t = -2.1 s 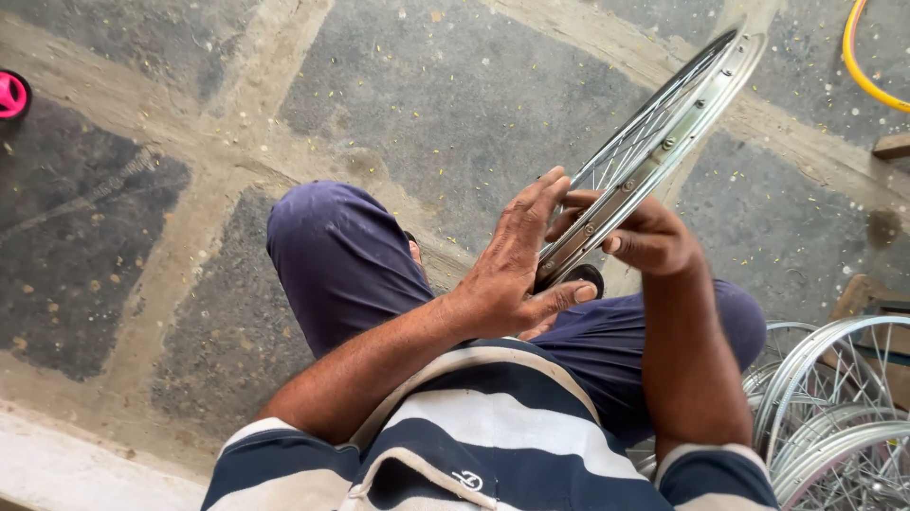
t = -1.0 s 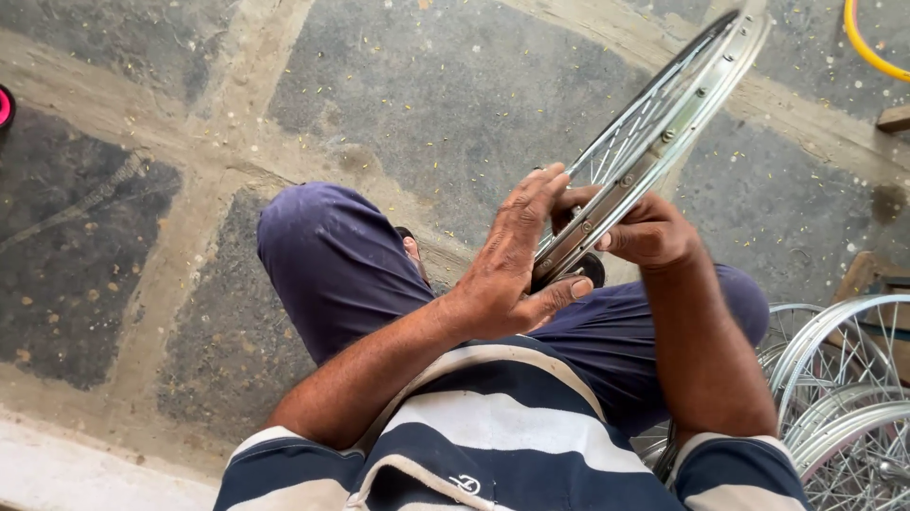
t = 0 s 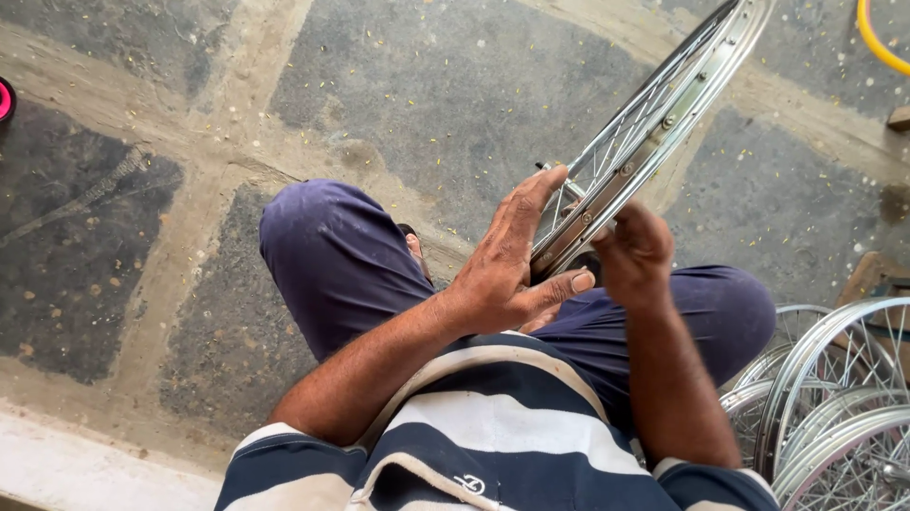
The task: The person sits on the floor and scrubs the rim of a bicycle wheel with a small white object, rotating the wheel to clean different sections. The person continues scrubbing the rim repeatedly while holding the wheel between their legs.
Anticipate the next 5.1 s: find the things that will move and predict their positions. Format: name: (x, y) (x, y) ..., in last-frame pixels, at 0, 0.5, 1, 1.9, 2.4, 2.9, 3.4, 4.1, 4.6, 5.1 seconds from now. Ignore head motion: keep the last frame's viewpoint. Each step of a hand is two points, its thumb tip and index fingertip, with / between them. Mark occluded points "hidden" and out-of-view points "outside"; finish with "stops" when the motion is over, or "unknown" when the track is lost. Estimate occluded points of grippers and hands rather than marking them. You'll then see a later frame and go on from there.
silver spoked bicycle wheel: (619, 175) (617, 175) (610, 174) (616, 178) (615, 181) (610, 178) (600, 175) (607, 170) (602, 177) (600, 174)
small silvery-white tool: (612, 230) (606, 237) hidden hidden (607, 238) (605, 232) (602, 226) (637, 157) (623, 184) (608, 211)
left hand: (581, 284)/(553, 173) (583, 281)/(550, 171) (582, 280)/(548, 169) (583, 286)/(550, 179) (585, 289)/(553, 181) (578, 283)/(547, 177) (573, 284)/(539, 178) (578, 226)/(592, 109) (554, 278)/(557, 178) (555, 276)/(559, 177)
right hand: (596, 228)/(589, 204) (562, 207)/(616, 219) (604, 217)/(583, 190) (598, 226)/(585, 197) (551, 213)/(608, 229) (596, 225)/(574, 189) (555, 208)/(585, 206) (625, 184)/(641, 168) (616, 196)/(592, 162) (579, 226)/(598, 204)

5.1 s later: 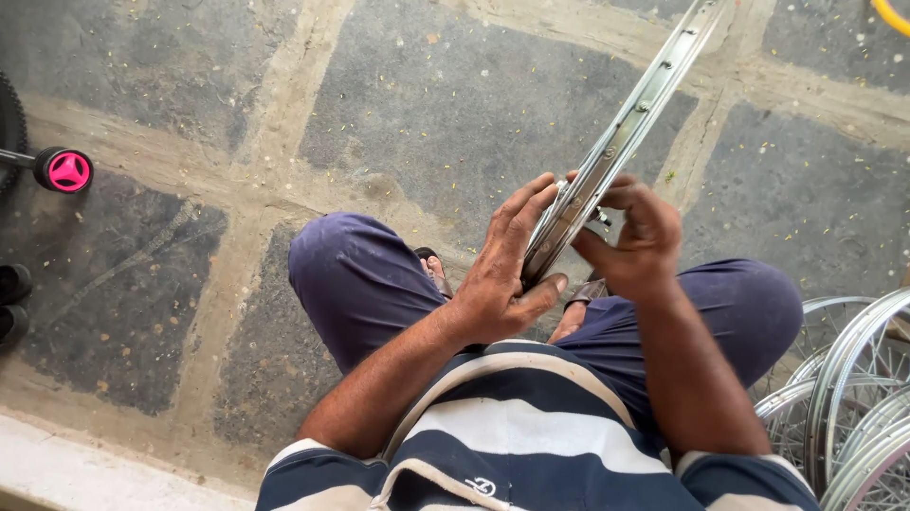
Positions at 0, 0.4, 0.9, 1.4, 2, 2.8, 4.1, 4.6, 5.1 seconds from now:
silver spoked bicycle wheel: (590, 185) (600, 190) (615, 184) (607, 185) (602, 191) (593, 187) (609, 180) (596, 195) (593, 200)
small silvery-white tool: (603, 219) (609, 217) (617, 216) (624, 214) hidden hidden hidden (607, 221) (611, 223)
left hand: (557, 285)/(548, 190) (564, 289)/(556, 194) (566, 286)/(558, 194) (561, 289)/(551, 190) (560, 291)/(546, 193) (631, 200)/(628, 78) (564, 287)/(555, 180) (573, 283)/(562, 172) (569, 281)/(551, 171)
right hand: (576, 235)/(593, 214) (575, 229)/(581, 192) (559, 195)/(579, 184) (560, 202)/(607, 187) (611, 213)/(579, 190) (613, 195)/(615, 214) (603, 224)/(584, 191) (563, 207)/(606, 215) (586, 236)/(576, 191)

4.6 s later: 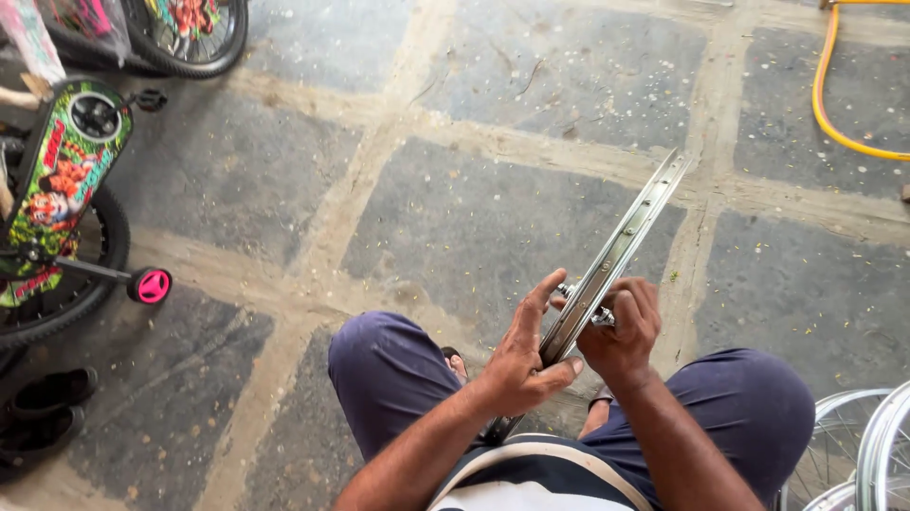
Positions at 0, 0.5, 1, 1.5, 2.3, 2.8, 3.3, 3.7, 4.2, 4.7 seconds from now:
small silvery-white tool: (603, 317) (607, 318) (610, 319) (614, 321) (615, 324) (609, 327) (602, 329) (606, 332) (610, 335) hidden
left hand: (573, 368)/(554, 275) (571, 366)/(545, 275) (572, 370)/(547, 281) (572, 374)/(549, 285) (573, 377)/(548, 288) (570, 375)/(544, 287) (566, 382)/(550, 291) stops
right hand: (564, 305)/(601, 310) (583, 328)/(571, 291) (601, 315)/(592, 299) (572, 313)/(591, 291) (576, 321)/(586, 304) (595, 324)/(575, 305) (552, 314)/(595, 316) (602, 321)/(573, 300) (560, 320)/(596, 309) (605, 322)/(579, 304)

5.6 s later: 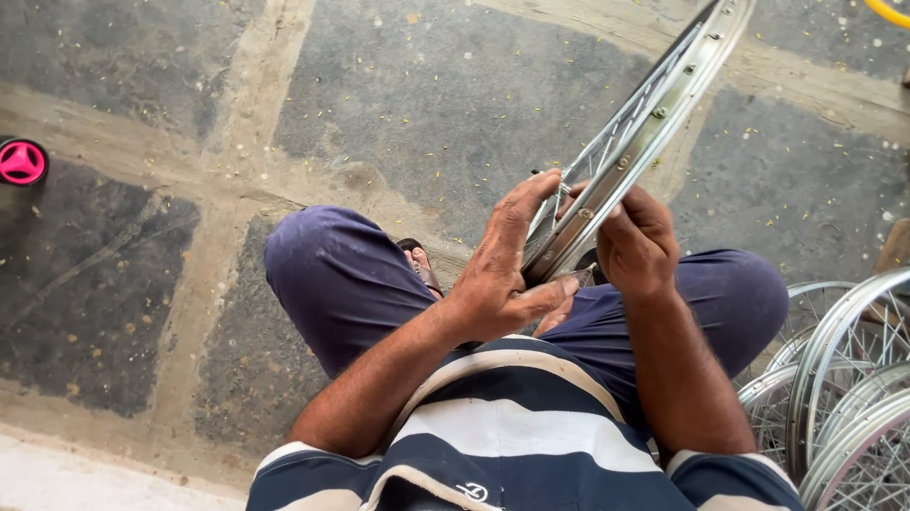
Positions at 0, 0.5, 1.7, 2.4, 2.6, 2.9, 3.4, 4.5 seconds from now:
left hand: (569, 286)/(547, 178) (563, 281)/(540, 174) (603, 236)/(605, 90) (543, 290)/(537, 188) (550, 293)/(536, 189) (571, 281)/(549, 179) (576, 290)/(550, 178) (576, 292)/(545, 187)
right hand: (615, 201)/(583, 186) (621, 195)/(588, 186) (611, 225)/(593, 207) (617, 205)/(588, 186) (566, 189)/(587, 183) (570, 242)/(582, 208) (565, 203)/(594, 193) (545, 210)/(592, 204)

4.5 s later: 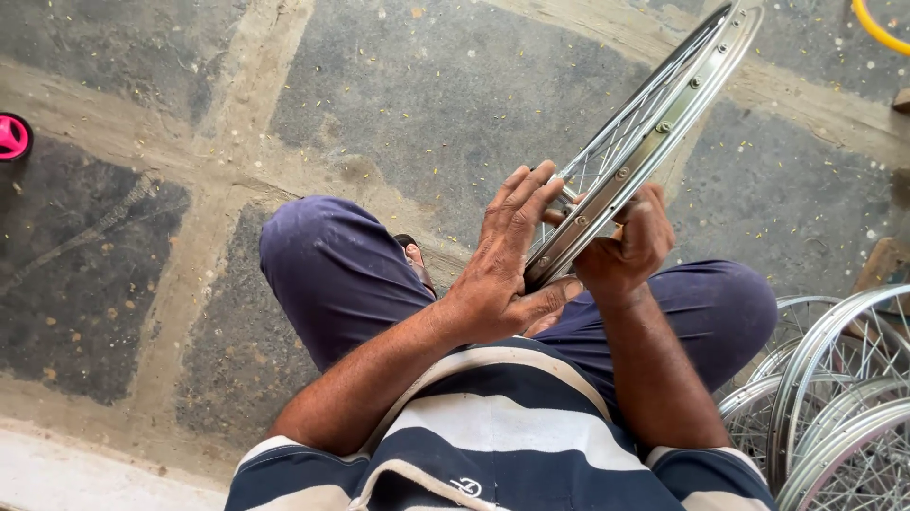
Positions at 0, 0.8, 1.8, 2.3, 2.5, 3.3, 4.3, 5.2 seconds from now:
left hand: (580, 291)/(555, 184) (580, 292)/(555, 181) (578, 296)/(552, 185) (578, 295)/(552, 185) (579, 293)/(556, 187) (573, 292)/(545, 181) (574, 287)/(543, 180) (554, 286)/(570, 188)
right hand: (551, 208)/(598, 204) (569, 233)/(573, 193) (586, 245)/(583, 185) (580, 250)/(590, 186) (549, 210)/(607, 226) (579, 244)/(578, 193) (547, 203)/(589, 200) (594, 227)/(593, 204)

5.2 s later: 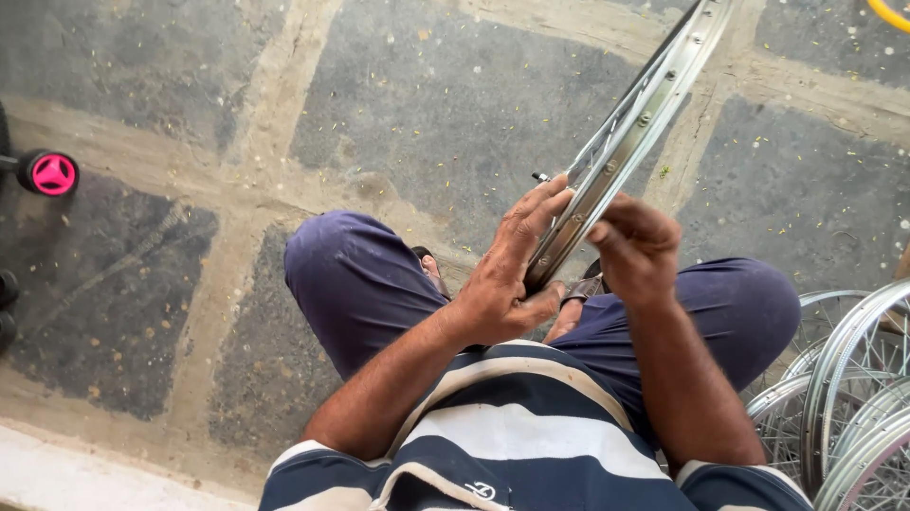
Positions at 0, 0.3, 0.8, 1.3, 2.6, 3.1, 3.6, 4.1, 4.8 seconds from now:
silver spoked bicycle wheel: (596, 183) (602, 188) (600, 183) (600, 187) (600, 179) (604, 183) (593, 187) (594, 180) (580, 171)
small silvery-white tool: hidden hidden hidden (598, 227) hidden (607, 234) (600, 232) (593, 229) (599, 183)
left hand: (556, 290)/(562, 192) (565, 297)/(554, 193) (557, 292)/(548, 187) (563, 289)/(557, 185) (560, 291)/(540, 186) (559, 294)/(547, 193) (555, 296)/(539, 195) (564, 286)/(553, 182) (553, 263)/(553, 156)
right hand: (595, 230)/(592, 207) (582, 250)/(572, 197) (586, 225)/(587, 202) (554, 196)/(600, 199) (601, 224)/(574, 199) (546, 217)/(608, 225) (591, 224)/(567, 196) (544, 207)/(591, 222) (606, 212)/(616, 193)

